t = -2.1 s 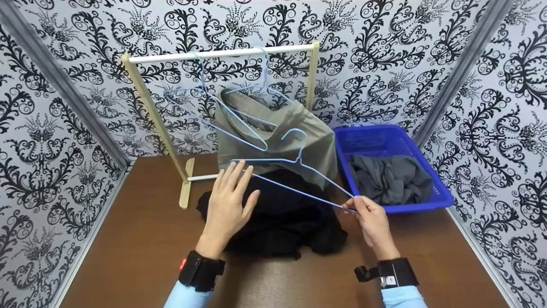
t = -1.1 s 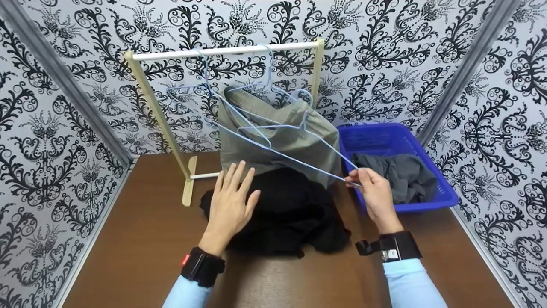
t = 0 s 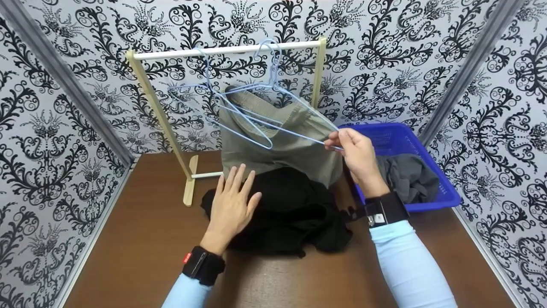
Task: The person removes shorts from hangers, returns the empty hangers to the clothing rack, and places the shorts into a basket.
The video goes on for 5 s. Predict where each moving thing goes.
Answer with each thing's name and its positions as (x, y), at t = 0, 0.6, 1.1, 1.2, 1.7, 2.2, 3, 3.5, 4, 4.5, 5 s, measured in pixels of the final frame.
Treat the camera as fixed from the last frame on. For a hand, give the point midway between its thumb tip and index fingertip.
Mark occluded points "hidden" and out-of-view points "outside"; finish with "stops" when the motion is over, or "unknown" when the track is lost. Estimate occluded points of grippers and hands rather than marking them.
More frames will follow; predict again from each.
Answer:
right hand: (336, 136) (324, 126) (317, 129) (317, 131) (324, 144) (298, 183) (275, 219) (285, 226) (282, 219) (282, 223) (288, 219)

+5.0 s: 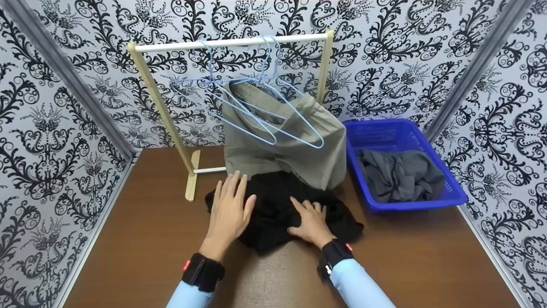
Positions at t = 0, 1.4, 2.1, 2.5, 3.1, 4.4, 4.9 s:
black shorts: (284, 211) (292, 211) (295, 208) (306, 208) (324, 203) (396, 163) (399, 162)
left hand: (251, 188) (252, 187) (256, 188) (258, 187) (267, 190) (297, 196) (297, 196)
right hand: (291, 215) (319, 215) (334, 200) (348, 195) (367, 188) (444, 161) unknown

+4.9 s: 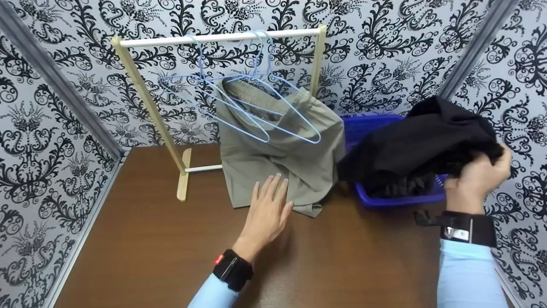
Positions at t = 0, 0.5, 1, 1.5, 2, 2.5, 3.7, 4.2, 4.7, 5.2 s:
left hand: (291, 193) (289, 194) (286, 194) (291, 196) (291, 197) (287, 197) (275, 196) (271, 186) (266, 170) (258, 157)

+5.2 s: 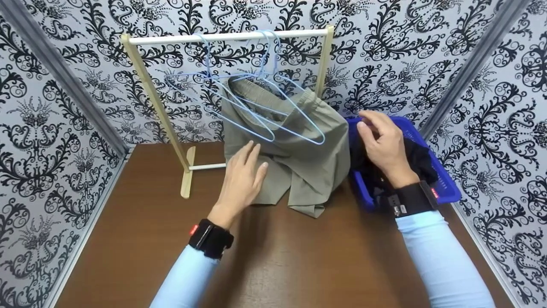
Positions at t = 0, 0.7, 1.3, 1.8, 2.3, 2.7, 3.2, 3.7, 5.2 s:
light blue wire hanger: (277, 87) (277, 87) (277, 88) (277, 88) (277, 88) (278, 89) (282, 88) (288, 85) (300, 89)
left hand: (263, 156) (255, 148) (253, 153) (252, 159) (253, 160) unknown
right hand: (361, 120) (350, 116) (338, 119) (331, 121) (332, 126) (338, 123) (341, 119) (347, 118) (359, 129)

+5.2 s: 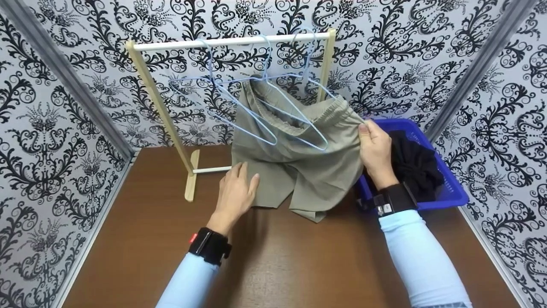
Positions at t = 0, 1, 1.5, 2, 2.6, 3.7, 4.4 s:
khaki shorts: (297, 152) (298, 163) (299, 170) (299, 177) (298, 183) (291, 190) (290, 194)
light blue wire hanger: (303, 92) (305, 118) (303, 131) (302, 146) (299, 158) (291, 183) (283, 199)
left hand: (253, 170) (253, 172) (252, 173) (252, 175) (252, 177) (252, 180) (249, 186)
right hand: (363, 132) (361, 156) (361, 169) (360, 182) (357, 193) (348, 209) (348, 217)

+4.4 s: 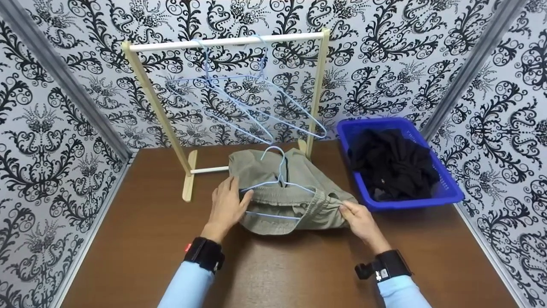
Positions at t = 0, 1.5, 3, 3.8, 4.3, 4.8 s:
light blue wire hanger: (280, 198) (289, 195) (289, 205) stops
left hand: (246, 185) (247, 187) (243, 190) (242, 188) (235, 188) (231, 185)
right hand: (344, 215) (339, 210) (333, 224) stops

